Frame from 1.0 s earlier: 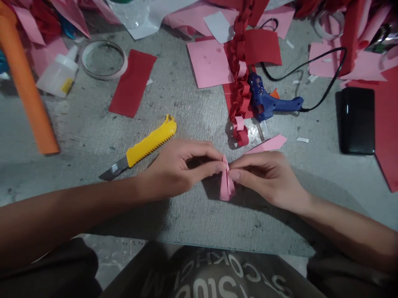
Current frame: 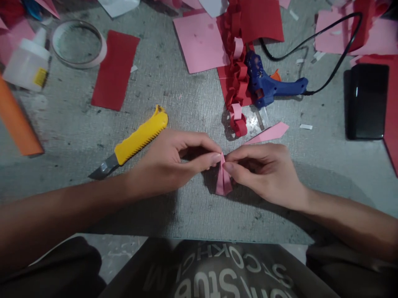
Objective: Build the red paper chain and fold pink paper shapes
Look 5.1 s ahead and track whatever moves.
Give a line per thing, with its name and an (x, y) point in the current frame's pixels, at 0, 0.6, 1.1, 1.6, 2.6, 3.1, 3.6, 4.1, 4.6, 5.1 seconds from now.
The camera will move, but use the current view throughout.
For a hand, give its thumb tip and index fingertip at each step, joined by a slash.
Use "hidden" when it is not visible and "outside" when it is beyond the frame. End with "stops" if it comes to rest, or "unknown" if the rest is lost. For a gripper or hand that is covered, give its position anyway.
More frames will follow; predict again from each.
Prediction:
folded pink paper with open flaps: (223, 177) (219, 179) (221, 179) (219, 181) (215, 182) (218, 179) (219, 180) (218, 180) (220, 175) (230, 162)
left hand: (220, 157)/(223, 163) (222, 160)/(220, 166) (222, 156)/(222, 164) (219, 161)/(219, 168) (221, 162)/(219, 166) (222, 161)/(222, 167) (226, 168)/(224, 170) (224, 167)/(222, 169) (223, 156)/(222, 160) (225, 169)/(222, 174)
right hand: (224, 164)/(225, 174) (223, 164)/(225, 176) (223, 165)/(224, 175) (222, 164)/(222, 176) (222, 167)/(220, 175) (221, 168)/(225, 172) (223, 169)/(228, 167) (224, 169)/(228, 167) (221, 174)/(226, 171) (229, 159)/(230, 161)

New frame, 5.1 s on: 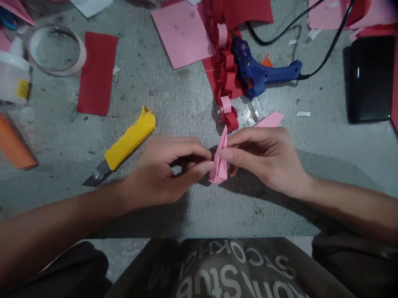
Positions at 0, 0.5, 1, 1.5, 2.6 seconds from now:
folded pink paper with open flaps: (220, 159) (220, 151) (222, 146) (222, 151) (230, 149)
left hand: (216, 166)/(214, 172) (217, 163)/(209, 168) (214, 165)/(213, 171) (213, 164)/(210, 173) (216, 161)/(208, 178)
right hand: (215, 157)/(220, 158) (210, 170)/(220, 174) (210, 169)/(219, 171) (209, 171)/(219, 178) (216, 162)/(216, 166)

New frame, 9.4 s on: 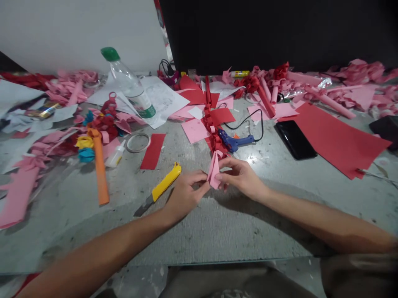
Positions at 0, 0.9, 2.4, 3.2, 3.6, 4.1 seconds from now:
folded pink paper with open flaps: (213, 171) (216, 180) (213, 178) stops
pointed folded pink paper: (216, 174) (217, 187) hidden hidden hidden hidden
left hand: (214, 183)/(217, 190) (215, 184)/(216, 186) (208, 179)/(208, 181) (213, 184)/(215, 186) (211, 180)/(214, 185) (209, 179)/(210, 182)
right hand: (213, 177)/(214, 172) (215, 181)/(214, 180) (219, 181)/(216, 177) (220, 178)/(219, 182) (219, 179)/(219, 182) (223, 176)/(217, 174)

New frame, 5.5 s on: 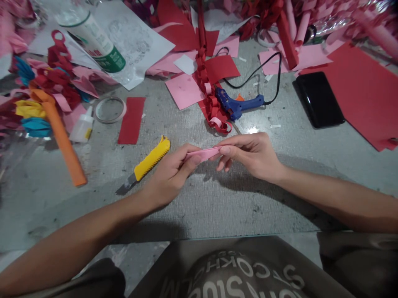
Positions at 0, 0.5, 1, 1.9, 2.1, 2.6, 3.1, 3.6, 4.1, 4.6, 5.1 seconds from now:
folded pink paper with open flaps: (205, 154) (204, 155) (204, 160) (206, 165) (208, 165) (205, 172) (212, 152) (207, 165) (204, 169) (207, 172) (211, 179)
left hand: (202, 156)/(204, 160) (201, 157)/(206, 160) (205, 163)/(207, 166) (207, 167)/(201, 175) (207, 169)/(198, 179) (209, 173)/(201, 183) (200, 159)/(189, 178) (203, 164)/(201, 166) (202, 164)/(198, 177) (208, 171)/(198, 180) (210, 178)/(200, 185)
right hand: (218, 150)/(213, 153) (217, 152)/(213, 154) (215, 156)/(214, 160) (213, 165)/(214, 171) (215, 162)/(221, 174) (211, 172)/(214, 179) (219, 150)/(223, 160) (213, 164)/(217, 174) (209, 167)/(215, 178) (206, 176)/(214, 183) (208, 183)/(216, 189)

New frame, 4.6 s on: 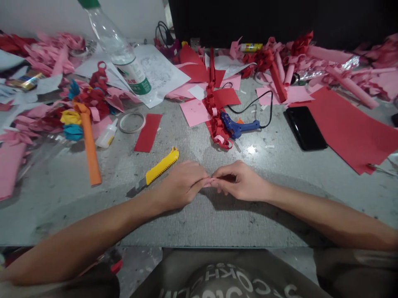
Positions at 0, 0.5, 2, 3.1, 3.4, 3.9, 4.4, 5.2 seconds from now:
folded pink paper with open flaps: (210, 181) (213, 188) (212, 172) (208, 177) (209, 173) (211, 163) stops
left hand: (211, 180)/(202, 188) (212, 186)/(202, 193) (209, 174)/(208, 182) (207, 174)/(204, 183) (206, 172)/(202, 181) (205, 168)/(202, 178) (209, 164)/(203, 174) (152, 128)/(154, 118)
right hand: (209, 184)/(215, 192) (210, 190)/(217, 198) (209, 178)/(215, 183) (207, 188)/(210, 190) (208, 185)/(212, 195) (216, 167)/(221, 179) (218, 163)/(215, 166) (219, 155)/(217, 163)

